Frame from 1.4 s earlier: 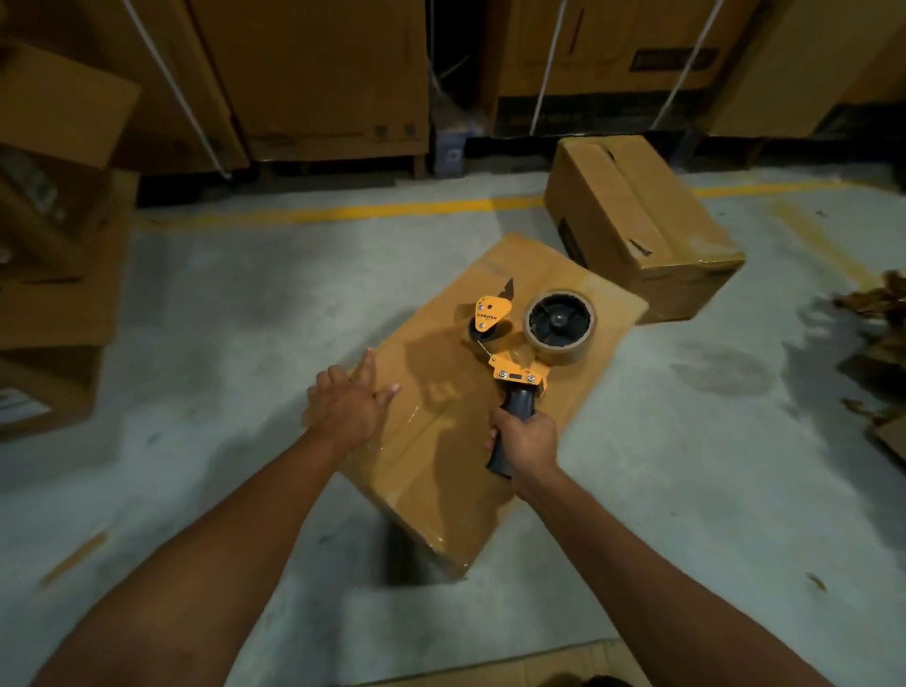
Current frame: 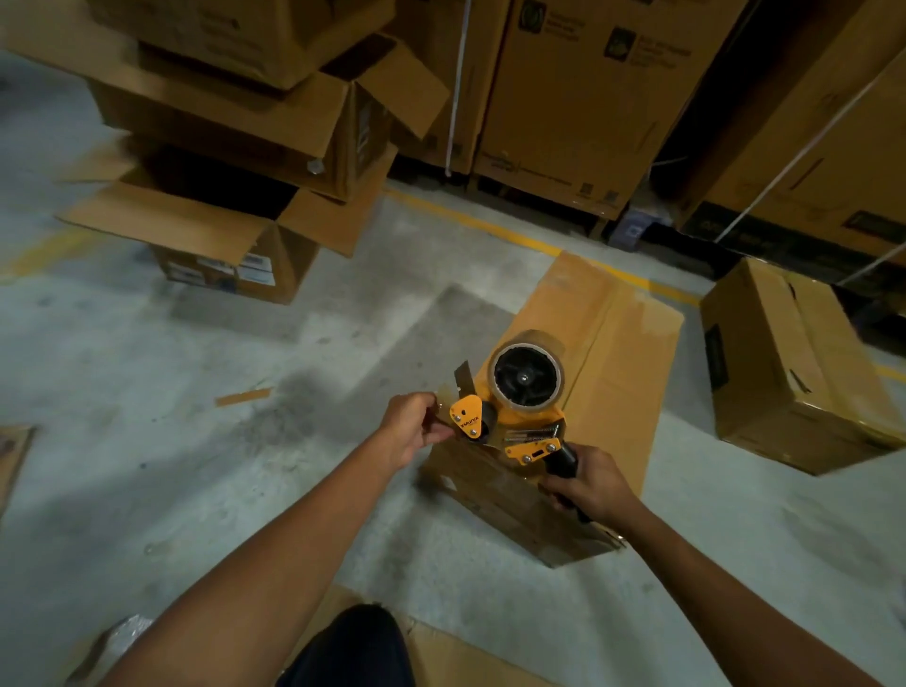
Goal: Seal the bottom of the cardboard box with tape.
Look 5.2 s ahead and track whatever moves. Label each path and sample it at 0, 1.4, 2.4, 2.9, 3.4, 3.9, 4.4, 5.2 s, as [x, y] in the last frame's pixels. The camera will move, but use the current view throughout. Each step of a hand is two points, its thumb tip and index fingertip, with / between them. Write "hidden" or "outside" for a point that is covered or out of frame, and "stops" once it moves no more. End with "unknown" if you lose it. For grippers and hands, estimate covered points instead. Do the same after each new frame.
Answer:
orange tape dispenser with brown tape roll: [517, 418] [507, 429] [538, 453] [600, 484] [646, 514] [684, 547] [703, 556] [721, 563]
long taped cardboard box with barcode labels: [573, 390] [568, 390] [586, 384] [584, 390] [589, 394] [594, 400] [607, 402] [607, 408]
left hand: [431, 407]/[442, 409] [445, 416]/[448, 422] [467, 441]/[479, 395] [510, 469]/[514, 438] [532, 499]/[542, 453] [550, 526]/[582, 482] [607, 539]/[609, 496] [622, 534]/[620, 495]
right hand: [543, 481]/[550, 476] [533, 472]/[537, 468] [555, 491]/[577, 494] [619, 520]/[641, 526] [677, 551]/[689, 552] [716, 584]/[728, 585] [712, 600]/[727, 606] [721, 612]/[730, 619]

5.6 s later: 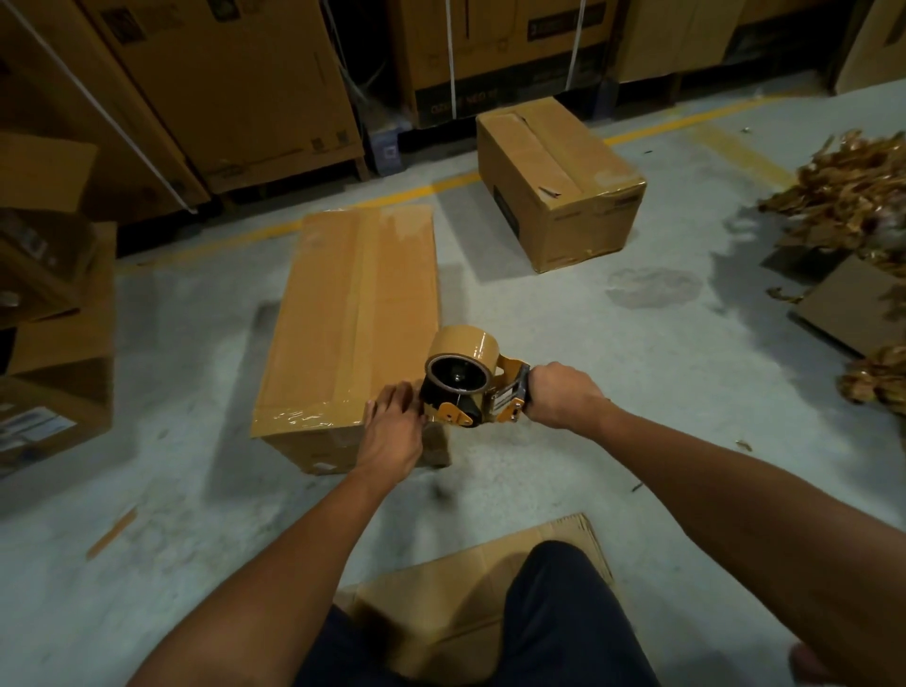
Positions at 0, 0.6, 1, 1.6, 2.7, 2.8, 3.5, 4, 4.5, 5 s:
orange tape dispenser with brown tape roll: [471, 387] [543, 397] [544, 380] [556, 388] [548, 391] stops
long taped cardboard box with barcode labels: [357, 329] [352, 329] [349, 330] [354, 323] [367, 322] [367, 323] [365, 327] [340, 372] [346, 381] [319, 390]
left hand: [419, 415]/[418, 391] [447, 400]/[439, 365] [445, 402]/[443, 369] [449, 389]/[440, 372] [333, 427]/[314, 383] [330, 422]/[314, 379] [321, 374]/[290, 347] [247, 367]/[222, 358] [285, 297]/[268, 298] [320, 297]/[287, 294]
right hand: [530, 398]/[535, 395] [564, 428]/[571, 428] [524, 395]/[529, 399] [497, 385]/[508, 377] [345, 430]/[357, 396] [346, 426]/[355, 396] [353, 395]/[348, 359] [345, 417]/[383, 382] [374, 332]/[394, 346] [343, 401]/[341, 409]

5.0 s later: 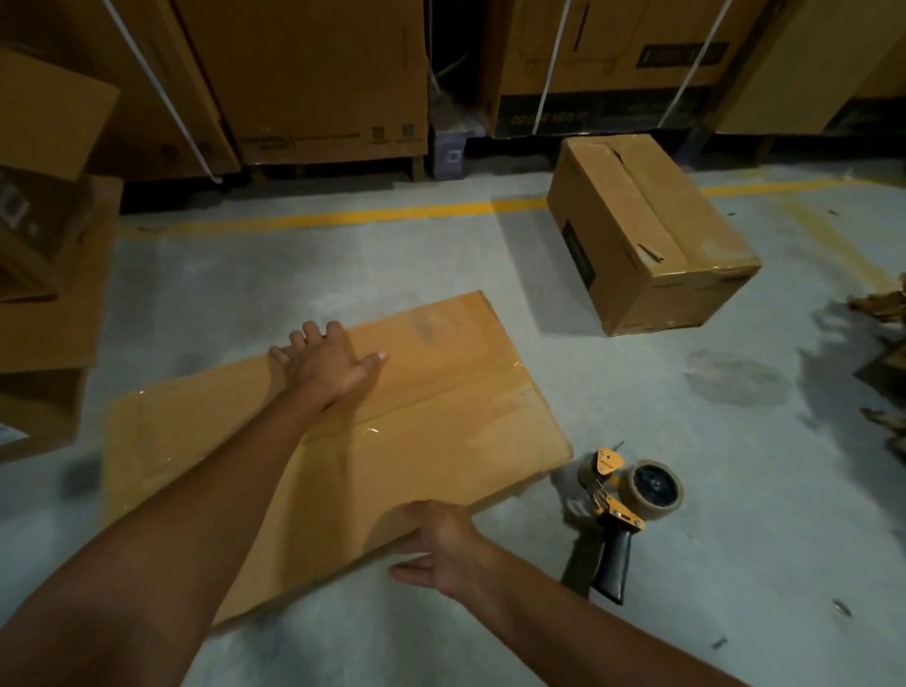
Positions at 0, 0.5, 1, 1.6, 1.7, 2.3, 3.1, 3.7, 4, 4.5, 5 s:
orange tape dispenser with brown tape roll: [626, 503] [626, 503] [628, 499] [648, 460] [653, 443] [662, 500] [683, 536] [570, 380] [554, 348] [534, 337] [524, 341]
long taped cardboard box with barcode labels: [347, 446] [336, 484] [350, 497] [360, 491] [359, 489] [379, 486] stops
left hand: [384, 352]/[338, 334] [401, 368]/[331, 355] [478, 374]/[461, 335] [483, 377]/[462, 337] [490, 388]/[475, 362] [534, 506]/[547, 504] [507, 586]/[522, 590] [462, 353]/[482, 347] [459, 308]/[467, 304] [461, 308]/[466, 306] [447, 316]/[449, 318]
right hand: [404, 513]/[398, 519] [519, 452]/[558, 458] [601, 519]/[624, 541] [615, 490]/[620, 491] [622, 486]/[628, 486] [665, 631]/[678, 647] outside [573, 450]/[582, 460] [560, 399]/[566, 406] [534, 387]/[542, 388] [527, 390]/[534, 392]

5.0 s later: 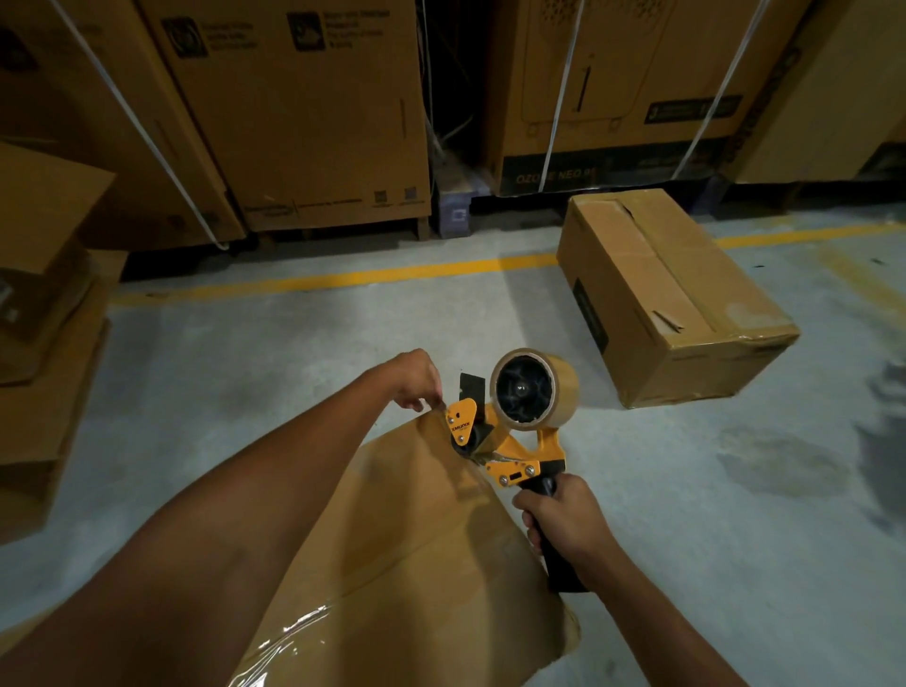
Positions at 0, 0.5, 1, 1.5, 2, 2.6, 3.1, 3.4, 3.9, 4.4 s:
orange tape dispenser with brown tape roll: [517, 436] [516, 435] [563, 493] [561, 502] [591, 538] [638, 608] [665, 654] [680, 665] outside [651, 624]
long taped cardboard box with barcode labels: [389, 588] [365, 606] [359, 620] [324, 622] [297, 623] [271, 645] [251, 655] [245, 648] [262, 658] [310, 603]
left hand: [433, 403]/[435, 405] [443, 405]/[455, 406] [449, 418]/[466, 420] [470, 470]/[480, 466] [503, 525]/[517, 510] [533, 582]/[551, 571] outside/[568, 577] [544, 680]/[580, 611] [556, 669]/[587, 616] [606, 642]/[570, 644]
right hand: [518, 503]/[525, 508] [521, 501]/[527, 504] [592, 577]/[599, 583] [597, 590]/[603, 598] [633, 646]/[639, 652] outside outside outside outside outside

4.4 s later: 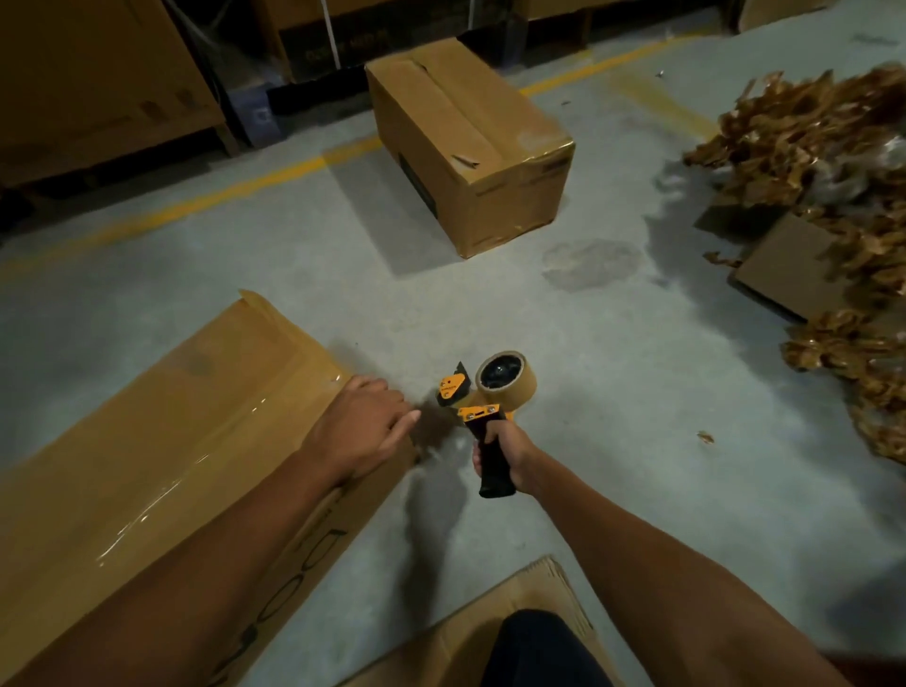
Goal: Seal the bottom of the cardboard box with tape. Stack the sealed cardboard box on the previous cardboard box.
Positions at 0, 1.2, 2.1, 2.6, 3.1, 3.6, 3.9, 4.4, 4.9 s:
long taped cardboard box with barcode labels: [184, 496] [156, 509] [232, 484] [162, 522] [120, 503] [189, 404] [200, 405] [200, 449] [280, 407]
left hand: [414, 409]/[399, 428] [292, 322]/[284, 298] [252, 290]/[248, 307] [281, 326]/[244, 296] [316, 401]/[307, 364] [214, 497]/[175, 475] [172, 499]/[79, 522] outside outside
right hand: [487, 446]/[483, 444] [343, 377]/[333, 367] [278, 324]/[277, 341] [281, 349]/[323, 376] [337, 377]/[355, 404] [280, 457]/[353, 419] [305, 399]/[379, 359] [283, 395]/[333, 390] [425, 312]/[501, 259]

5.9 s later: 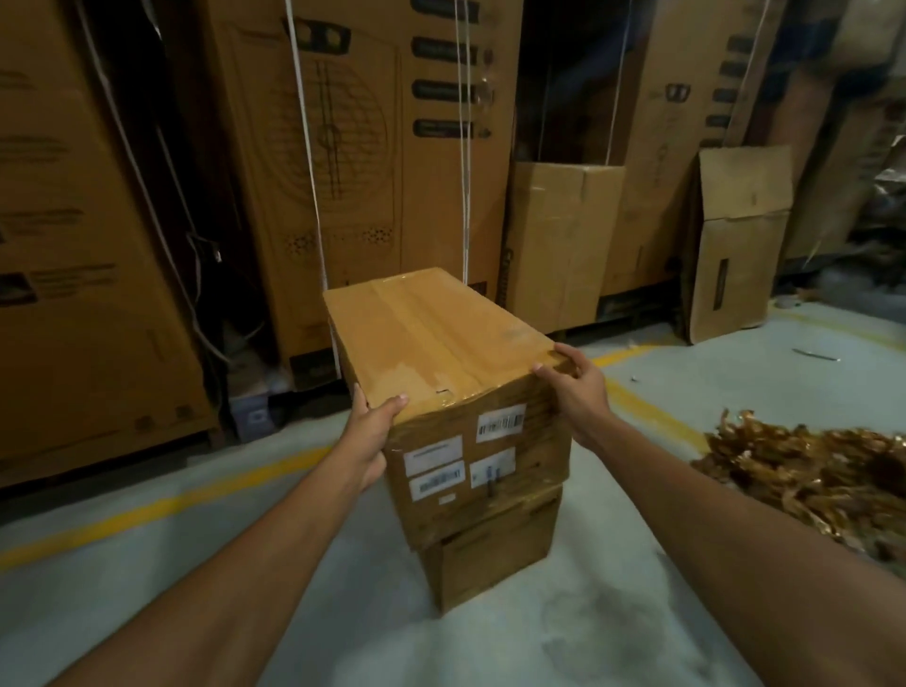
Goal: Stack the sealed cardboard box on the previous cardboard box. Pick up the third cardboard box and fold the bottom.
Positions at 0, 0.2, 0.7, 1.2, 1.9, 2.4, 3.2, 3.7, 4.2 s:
left hand: [412, 390]/[371, 380] [435, 401]/[385, 389] [452, 392]/[401, 383] [411, 363]/[405, 379] unknown
right hand: [534, 361]/[553, 345] [544, 386]/[556, 372] [554, 379]/[569, 368] [514, 392]/[549, 373] unknown

